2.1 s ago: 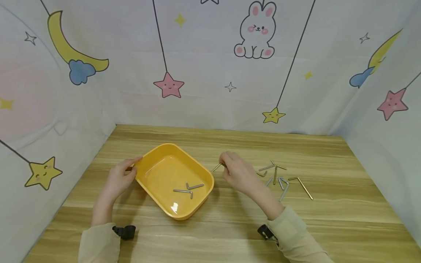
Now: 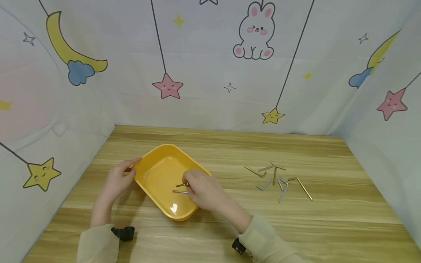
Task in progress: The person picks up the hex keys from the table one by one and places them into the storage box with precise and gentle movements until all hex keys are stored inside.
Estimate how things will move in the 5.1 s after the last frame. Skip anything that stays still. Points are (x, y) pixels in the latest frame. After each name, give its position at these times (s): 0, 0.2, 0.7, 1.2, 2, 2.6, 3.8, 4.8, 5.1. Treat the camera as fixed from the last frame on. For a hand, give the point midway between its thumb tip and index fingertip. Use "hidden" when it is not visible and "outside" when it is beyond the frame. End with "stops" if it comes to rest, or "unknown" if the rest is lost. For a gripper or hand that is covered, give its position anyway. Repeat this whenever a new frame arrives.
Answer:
right hand: (185, 185) (184, 188) (184, 190) (187, 189) (195, 189) (202, 191) (223, 195) (247, 189) (253, 186)

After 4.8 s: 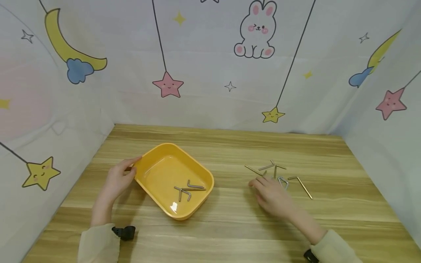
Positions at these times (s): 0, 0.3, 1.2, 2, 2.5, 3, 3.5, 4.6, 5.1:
silver hex key: (265, 187) (265, 187) (265, 187) (258, 183) (257, 183) (255, 184) (254, 183) (251, 183) (248, 183)
right hand: (248, 188) (253, 185) (256, 183) (256, 180) (257, 181) (255, 181) (253, 182) (249, 183) (246, 183)

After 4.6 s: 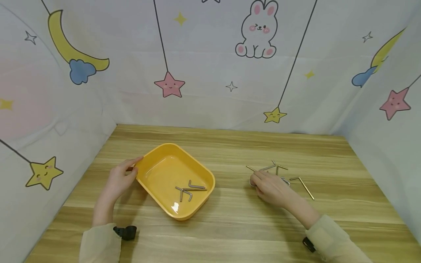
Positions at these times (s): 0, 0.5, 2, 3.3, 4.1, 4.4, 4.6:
silver hex key: (253, 183) (249, 183) (227, 181) (212, 184) (203, 183) (198, 184) (197, 184)
right hand: (251, 183) (247, 183) (226, 180) (212, 184) (203, 183) (201, 185) (198, 185)

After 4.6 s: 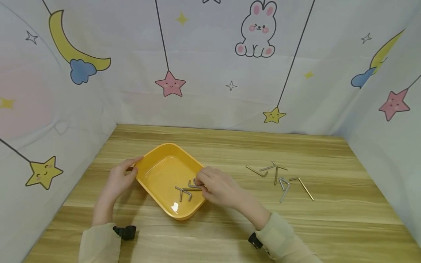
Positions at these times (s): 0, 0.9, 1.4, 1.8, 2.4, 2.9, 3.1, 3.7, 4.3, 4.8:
silver hex key: (197, 183) (182, 191) (178, 195) (178, 198) (179, 199) (185, 200) stops
right hand: (198, 184) (182, 190) (180, 192) (181, 193) (181, 193) (183, 192) (187, 191) (194, 187) (196, 189) (201, 188)

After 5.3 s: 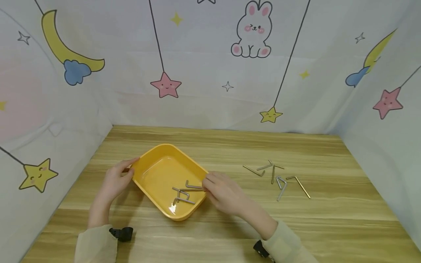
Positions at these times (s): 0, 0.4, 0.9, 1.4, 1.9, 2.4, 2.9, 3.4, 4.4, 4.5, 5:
gold hex key: (254, 172) (254, 172) (254, 172) (254, 172) (254, 172) (251, 170) (249, 169) (246, 167) (245, 166) (245, 166) (243, 170)
right hand: (203, 189) (210, 191) (220, 192) (228, 190) (233, 183) (237, 178) (242, 172) (245, 169) (244, 167) (244, 168) (243, 171)

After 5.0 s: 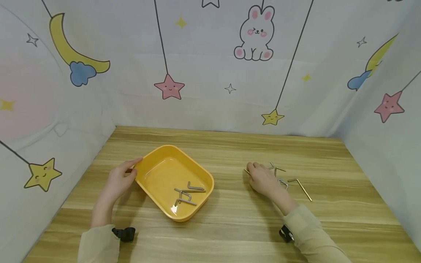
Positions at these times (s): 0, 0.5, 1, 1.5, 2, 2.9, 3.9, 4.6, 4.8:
gold hex key: (247, 172) (245, 171) (241, 172) (236, 170) (228, 170) (212, 172) (199, 174) (189, 176) (188, 176)
right hand: (247, 173) (244, 173) (239, 172) (234, 171) (226, 171) (211, 173) (199, 174) (189, 176) (187, 177)

